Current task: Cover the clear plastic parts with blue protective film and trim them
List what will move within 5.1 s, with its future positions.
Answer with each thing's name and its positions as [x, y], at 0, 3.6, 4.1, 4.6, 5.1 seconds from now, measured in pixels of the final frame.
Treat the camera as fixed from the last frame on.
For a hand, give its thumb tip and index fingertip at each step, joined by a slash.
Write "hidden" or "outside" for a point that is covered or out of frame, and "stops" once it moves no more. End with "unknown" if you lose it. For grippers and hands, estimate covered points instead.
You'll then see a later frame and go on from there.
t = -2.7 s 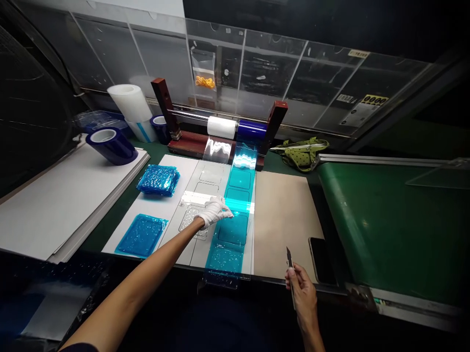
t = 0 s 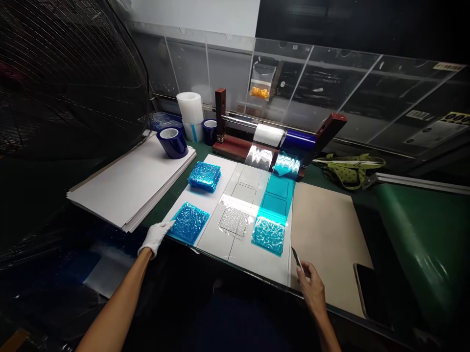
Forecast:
metal craft knife: [298, 262] hidden hidden hidden [317, 295]
blue film-covered plastic part: [189, 223] [154, 253] stops
clear plastic panel with sprue: hidden hidden hidden [339, 338] [311, 310]

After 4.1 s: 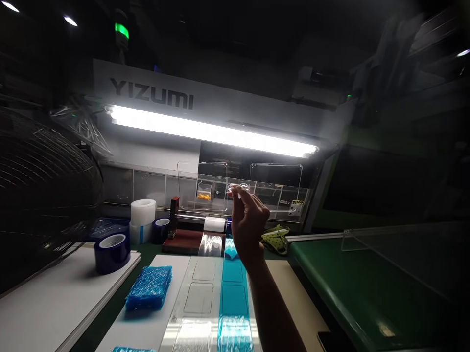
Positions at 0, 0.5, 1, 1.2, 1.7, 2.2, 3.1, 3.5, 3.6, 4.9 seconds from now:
clear plastic panel: [203, 187] outside outside outside outside outside outside outside outside outside
clear plastic panel with sprue: [275, 188] [268, 343] [257, 342] [269, 335] [279, 335] [265, 348] outside outside outside outside
right hand: [235, 194]/[225, 190] [221, 332]/[216, 336] outside outside outside/[249, 349] outside/[259, 334] outside/[275, 323] outside/[241, 332] outside/[240, 332] outside/[255, 322]

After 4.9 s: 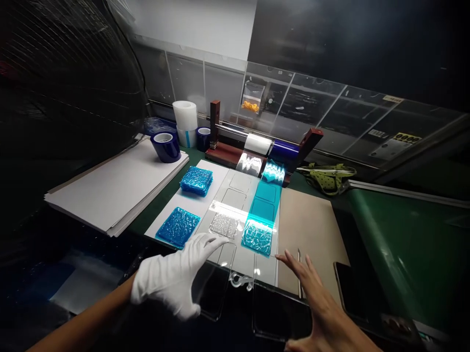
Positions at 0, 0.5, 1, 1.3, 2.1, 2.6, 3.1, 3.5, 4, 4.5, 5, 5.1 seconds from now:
metal craft knife: [300, 274] [300, 274] [300, 274] [300, 274] [252, 315] [227, 324] [224, 340] [279, 332] [306, 269] stops
clear plastic panel: [210, 279] [235, 239] [244, 243] [243, 244] [227, 320] outside outside [211, 320] [214, 279] [230, 274] [243, 210] [238, 199]
clear plastic panel with sprue: [280, 298] [298, 255] [292, 212] stops
left hand: [193, 310]/[230, 237] [251, 253]/[240, 214] [253, 243]/[246, 235] [236, 240]/[252, 240] outside/[238, 264] outside/[220, 288] outside/[222, 284] [202, 347]/[220, 261] [196, 260]/[237, 285] [216, 248]/[255, 265] [206, 248]/[234, 258] [202, 254]/[230, 265]
right hand: [283, 337]/[290, 252] [294, 271]/[310, 227] [288, 218]/[303, 205] [301, 247]/[304, 253] outside/[244, 328] outside outside outside/[264, 335] [290, 259]/[298, 254] [225, 308]/[239, 244] [239, 216]/[249, 191] [238, 208]/[246, 186]

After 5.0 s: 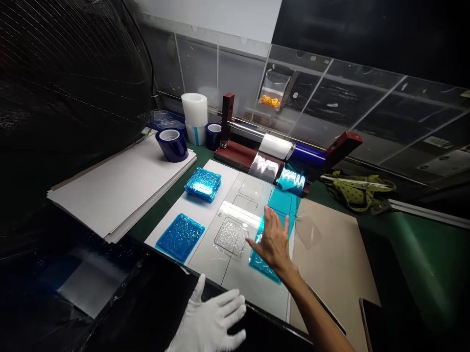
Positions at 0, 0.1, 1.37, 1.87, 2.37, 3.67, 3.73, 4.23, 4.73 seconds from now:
clear plastic panel: [254, 229] [249, 213] [244, 212] stops
clear plastic panel with sprue: [308, 232] [308, 232] [305, 223] [311, 257] [248, 322] outside outside outside outside
right hand: [249, 236]/[264, 208] [248, 223]/[260, 199] [299, 210]/[301, 209] [332, 261]/[321, 257] [322, 339]/[298, 311] outside outside outside outside

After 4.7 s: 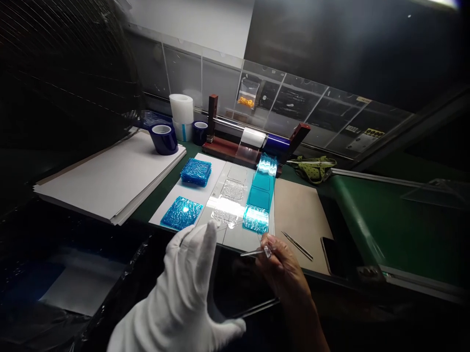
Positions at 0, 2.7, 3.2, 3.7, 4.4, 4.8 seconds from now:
clear plastic panel with sprue: [239, 274] [205, 275] [207, 275] [209, 275] [214, 275] [213, 280]
right hand: [268, 236]/[264, 253] [255, 258]/[247, 281] [255, 259]/[245, 276] [255, 258]/[247, 275] [257, 262]/[250, 282] [258, 266]/[251, 286]

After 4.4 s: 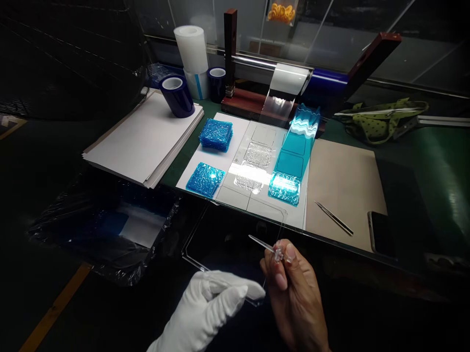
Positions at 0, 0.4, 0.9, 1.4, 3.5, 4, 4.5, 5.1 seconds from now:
left hand: [253, 283]/[261, 294] [239, 280]/[248, 273] [237, 280]/[245, 269] [237, 282]/[244, 268] unknown
right hand: [287, 242]/[277, 263] [288, 246]/[278, 268] [287, 247]/[278, 270] [286, 249]/[278, 272] unknown

